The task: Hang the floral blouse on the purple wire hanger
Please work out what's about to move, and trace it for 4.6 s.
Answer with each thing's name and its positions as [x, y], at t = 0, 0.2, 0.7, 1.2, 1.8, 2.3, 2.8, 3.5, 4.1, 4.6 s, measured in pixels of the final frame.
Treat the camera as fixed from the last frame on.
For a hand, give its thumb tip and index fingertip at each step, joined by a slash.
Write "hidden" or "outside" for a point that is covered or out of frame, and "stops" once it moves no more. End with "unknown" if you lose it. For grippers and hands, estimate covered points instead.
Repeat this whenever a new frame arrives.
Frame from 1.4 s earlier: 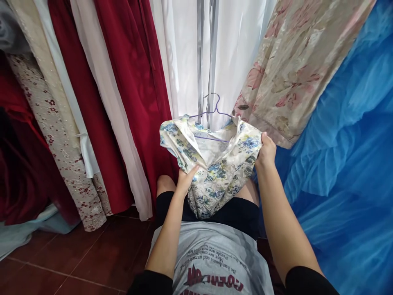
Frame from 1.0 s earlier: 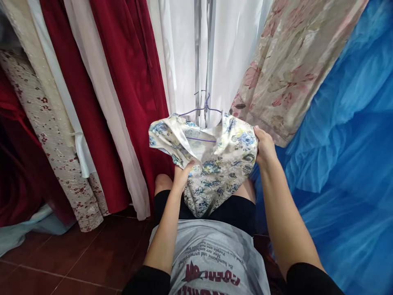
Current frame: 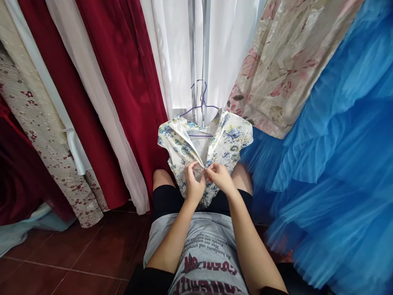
white and blue floral blouse: [206, 157] [207, 156] [201, 151] [206, 159] [201, 152] [216, 149] [218, 169] [217, 182] [188, 167] [200, 165]
left hand: [204, 171]/[198, 163] [207, 172]/[207, 170] [214, 176]/[215, 178] [202, 130]/[205, 125] unknown
right hand: [206, 171]/[208, 174] [207, 169]/[207, 175] [212, 136]/[213, 140] [210, 122]/[212, 126] [206, 144]/[208, 148] [231, 157]/[232, 160] [232, 161]/[228, 164] [227, 170]/[226, 170] [214, 165]/[209, 164] [232, 140]/[244, 124]

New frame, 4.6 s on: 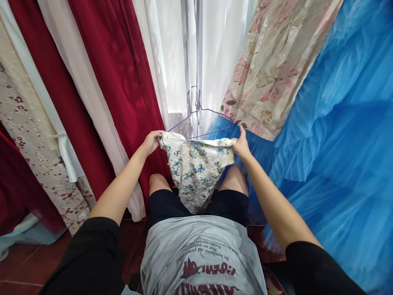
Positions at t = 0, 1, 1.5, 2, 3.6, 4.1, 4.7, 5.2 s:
white and blue floral blouse: [196, 168] [195, 157] [196, 150] [197, 141] hidden hidden [184, 159] [196, 156]
purple wire hanger: [200, 118] [197, 114] [199, 108] [202, 101] hidden hidden [192, 113] [192, 113]
right hand: [226, 142]/[238, 128] [224, 133]/[230, 134] unknown

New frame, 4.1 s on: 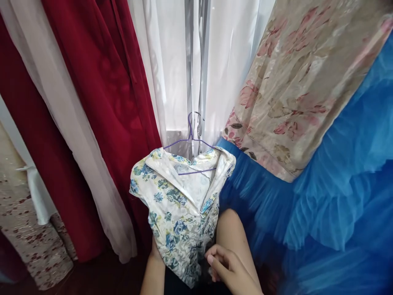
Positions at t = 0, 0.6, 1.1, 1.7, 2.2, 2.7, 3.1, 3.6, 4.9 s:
white and blue floral blouse: hidden [182, 207] [198, 201] [197, 196] [199, 195] [197, 203] [191, 194] [193, 186] [205, 255]
right hand: [207, 252]/[207, 262] [209, 221]/[208, 235] [208, 229]/[211, 246] [204, 237]/[213, 246] [205, 243]/[217, 252] [204, 171]/[198, 178] [198, 162]/[196, 171] [196, 180]/[199, 187] [211, 242]/[210, 244]

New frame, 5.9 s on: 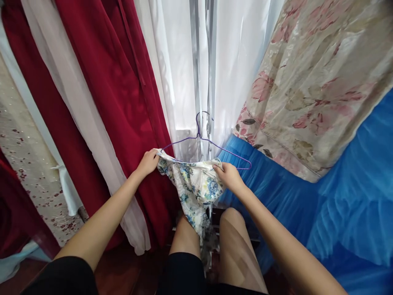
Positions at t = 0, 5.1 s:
white and blue floral blouse: [195, 187] [200, 194]
left hand: [160, 154]/[163, 158] [162, 205]/[183, 194]
right hand: [214, 167]/[215, 174] [217, 219]/[219, 224]

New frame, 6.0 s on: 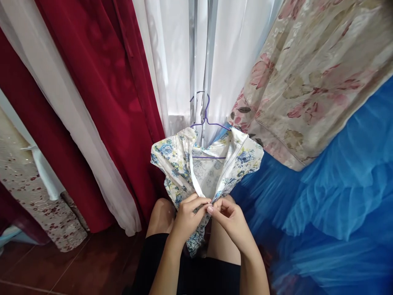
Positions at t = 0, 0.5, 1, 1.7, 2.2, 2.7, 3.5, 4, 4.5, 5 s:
white and blue floral blouse: [204, 175] [207, 178] [198, 181] [199, 180] [199, 181] [202, 175] [208, 244] [224, 200] [195, 185] [192, 183]
left hand: [207, 205]/[214, 203] [205, 151]/[205, 154] [208, 149]/[212, 145] [202, 151]/[213, 146] [201, 146]/[205, 143] unknown
right hand: [209, 207]/[215, 214] [202, 217]/[212, 221] unknown

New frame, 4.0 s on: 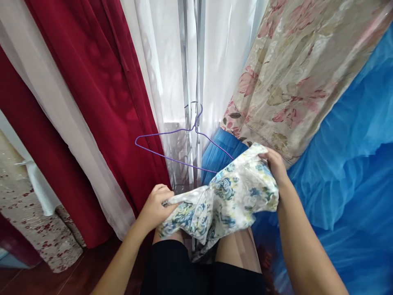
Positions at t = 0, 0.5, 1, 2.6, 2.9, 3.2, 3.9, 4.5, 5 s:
white and blue floral blouse: [221, 201] [193, 188] [190, 187] hidden [183, 196] [188, 190] [195, 183] [195, 185] [192, 189]
left hand: [183, 205]/[172, 212] [137, 164]/[137, 166] [156, 134]/[151, 132] unknown
right hand: [255, 159]/[253, 160] [221, 147]/[218, 146] [223, 155]/[219, 156] [205, 255]/[201, 259] [196, 210]/[197, 218] [194, 211]/[196, 222] [202, 217]/[207, 222] [198, 228]/[206, 234] [202, 181]/[198, 189]

